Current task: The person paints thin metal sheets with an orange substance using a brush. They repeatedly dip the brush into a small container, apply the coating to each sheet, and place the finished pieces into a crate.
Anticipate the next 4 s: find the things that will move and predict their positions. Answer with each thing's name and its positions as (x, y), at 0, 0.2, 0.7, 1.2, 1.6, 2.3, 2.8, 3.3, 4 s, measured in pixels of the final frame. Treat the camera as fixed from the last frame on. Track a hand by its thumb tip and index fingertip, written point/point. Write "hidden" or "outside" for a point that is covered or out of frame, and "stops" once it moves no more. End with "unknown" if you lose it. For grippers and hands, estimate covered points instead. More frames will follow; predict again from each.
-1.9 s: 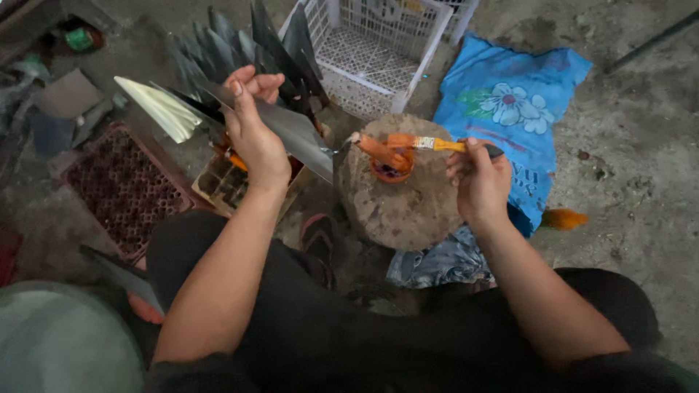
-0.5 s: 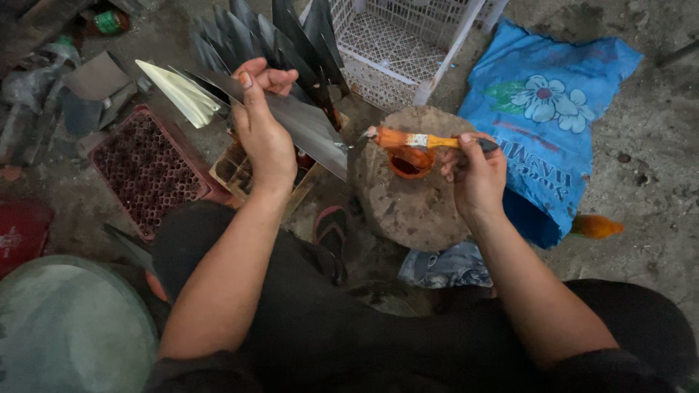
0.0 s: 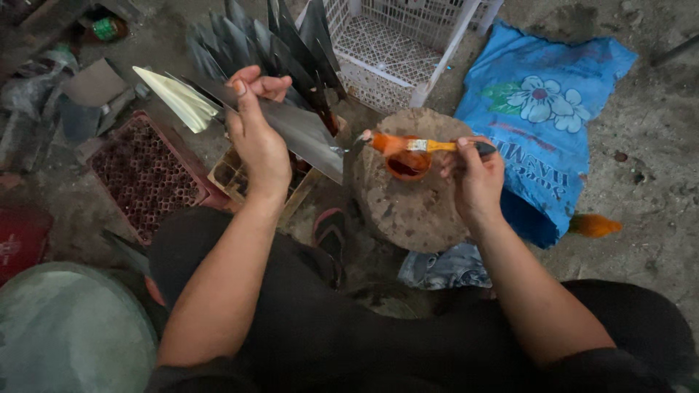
yellow-handled paintbrush: (435, 145) (444, 151) (432, 155) (441, 132) (426, 146) (430, 151) (428, 161) (438, 145) (429, 142)
steel trowel with orange handle: (308, 134) (303, 131) (305, 137) (309, 128) (314, 128) (315, 122) (318, 114) (312, 109) (320, 98)
left hand: (234, 86)/(258, 69) (225, 85)/(251, 68) (230, 81)/(239, 63) (234, 77)/(245, 67) (244, 71)/(250, 74) (246, 68)/(243, 69) (246, 60)/(253, 82) (234, 56)/(243, 61) (245, 46)/(258, 40)
right hand: (463, 141)/(461, 143) (461, 143)/(461, 146) (432, 152)/(441, 149) (469, 130)/(464, 132) (453, 144)/(450, 144) (448, 150)/(447, 154) (426, 164)/(436, 161) (464, 137)/(464, 142) (458, 135)/(454, 138)

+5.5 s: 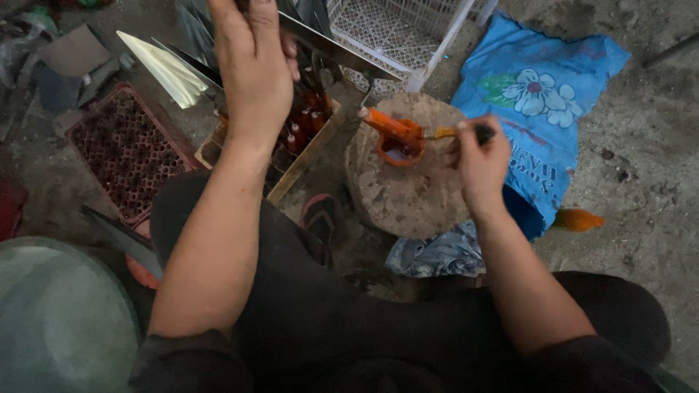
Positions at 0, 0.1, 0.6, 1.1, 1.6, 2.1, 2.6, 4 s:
yellow-handled paintbrush: (441, 133) (447, 128) (429, 121) (428, 127) (439, 136) (435, 139) (436, 137) (467, 143)
steel trowel with orange handle: (341, 55) (342, 54) (345, 54) (345, 50) (341, 51) (335, 57) (328, 61) (365, 52)
left hand: outside outside (268, 3)/outside (264, 5)/outside (246, 6)/outside (247, 4)/outside (246, 4)/outside outside
right hand: (461, 125)/(462, 129) (474, 120)/(472, 124) (464, 121)/(457, 123) (460, 127)/(457, 126) (452, 133)/(456, 134) (434, 142)/(444, 139) (424, 142)/(436, 127) (474, 135)/(474, 137)

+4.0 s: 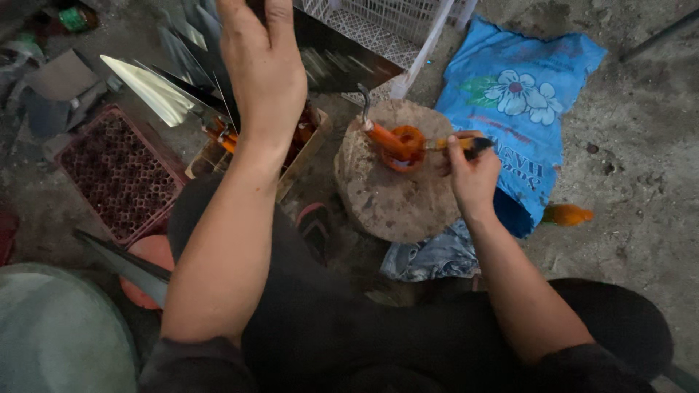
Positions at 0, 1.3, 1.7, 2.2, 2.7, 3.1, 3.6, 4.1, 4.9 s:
yellow-handled paintbrush: (447, 144) (446, 149) (441, 143) (448, 125) (435, 142) (427, 150) (446, 131) (442, 136) (446, 144)
steel trowel with orange handle: (339, 61) (329, 63) (313, 73) (309, 88) (306, 89) (311, 90) (323, 97) (344, 97) (331, 77)
left hand: outside outside outside outside (256, 2)/outside (234, 17)/outside (248, 8)/outside (277, 3)/(285, 3) (239, 1)/(239, 39)
right hand: (453, 136)/(453, 138) (451, 144)/(451, 145) (437, 137)/(441, 141) (469, 130)/(464, 124) (444, 139)/(443, 140) (424, 146)/(432, 145) (460, 127)/(458, 129) (455, 132)/(452, 134) (446, 137)/(450, 139)

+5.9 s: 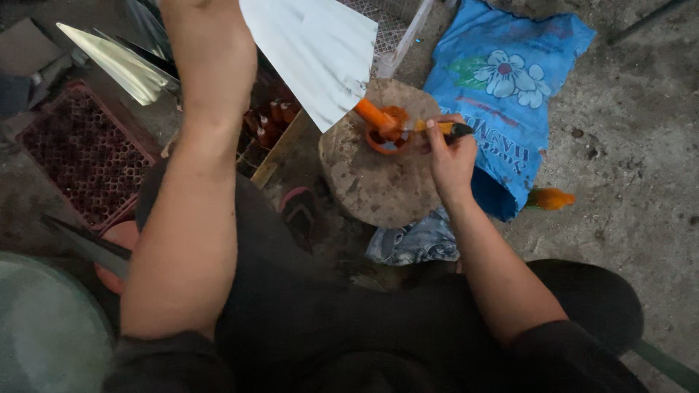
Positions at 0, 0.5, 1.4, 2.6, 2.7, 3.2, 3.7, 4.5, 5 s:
yellow-handled paintbrush: (424, 128) (423, 129) (425, 123) (417, 131) (414, 131) (413, 133) (412, 136) (411, 138) (417, 130)
steel trowel with orange handle: (319, 57) (296, 57) (174, 94) (159, 107) (171, 108) (186, 105) (161, 104) (174, 101) (171, 111)
left hand: outside/(233, 3) outside/(174, 17) outside (97, 63)/(105, 65) (117, 66)/(124, 66) (144, 70)/(131, 58) (86, 69)/(116, 73) (138, 59)/(119, 48) (140, 85)/(118, 78)
right hand: (430, 121)/(431, 125) (430, 124)/(432, 128) (437, 116)/(439, 117) (428, 126)/(428, 129) (427, 126)/(427, 129) (422, 129)/(424, 129) (421, 132)/(423, 134) (420, 133)/(423, 134) (429, 127)/(429, 127)

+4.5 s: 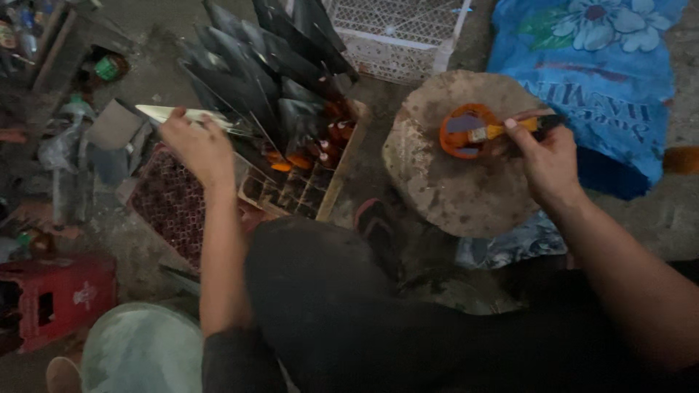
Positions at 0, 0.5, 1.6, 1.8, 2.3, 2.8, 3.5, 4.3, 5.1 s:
yellow-handled paintbrush: (499, 130) (508, 119) (561, 88) (577, 106) (585, 98) (588, 95) (603, 97) (552, 84) (514, 104)
steel trowel with orange handle: (242, 146) (238, 153) hidden hidden hidden hidden (239, 161) stops
steel trowel with orange handle: hidden hidden hidden hidden hidden hidden (522, 295) (417, 53) (372, 93)
left hand: (205, 116)/(188, 110) (210, 136)/(191, 135) (584, 230)/(582, 227) (617, 170)/(614, 168) (657, 131)/(652, 132) (667, 150)/(661, 153) outside (527, 187)/(524, 145) (235, 29)/(282, 1)
right hand: (511, 122)/(514, 122) (525, 113)/(523, 112) (616, 86)/(594, 86) (625, 91)/(601, 89) (630, 90)/(601, 90) (633, 87)/(608, 86) (672, 95)/(642, 94) (529, 142)/(517, 117) (490, 176)/(491, 129)

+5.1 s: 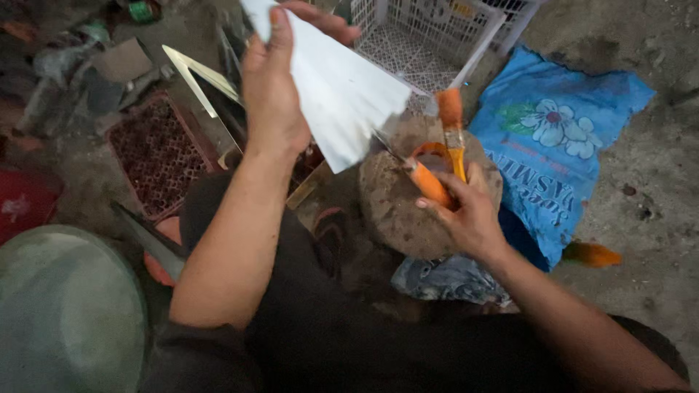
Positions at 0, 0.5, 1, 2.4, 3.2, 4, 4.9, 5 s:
yellow-handled paintbrush: (457, 156) (464, 172) (471, 165) (475, 150) (465, 165) (472, 141) (468, 168) (466, 169)
steel trowel with orange handle: (352, 103) (290, 109) (311, 116) (334, 126) (338, 130) (355, 132) (354, 125) (354, 125)
left hand: (268, 16)/(307, 13) (184, 52)/(217, 43) (244, 69)/(269, 59) (274, 78)/(297, 69) (287, 79)/(305, 71) (310, 81)/(305, 81) (316, 74)/(287, 61) (315, 74)/(285, 60)
right hand: (424, 205)/(436, 170) (483, 181)/(481, 170) (483, 162)/(482, 158) (509, 149)/(497, 147) (472, 164)/(476, 161) (504, 148)/(498, 145) (484, 169)/(485, 168) (479, 170)/(480, 169)

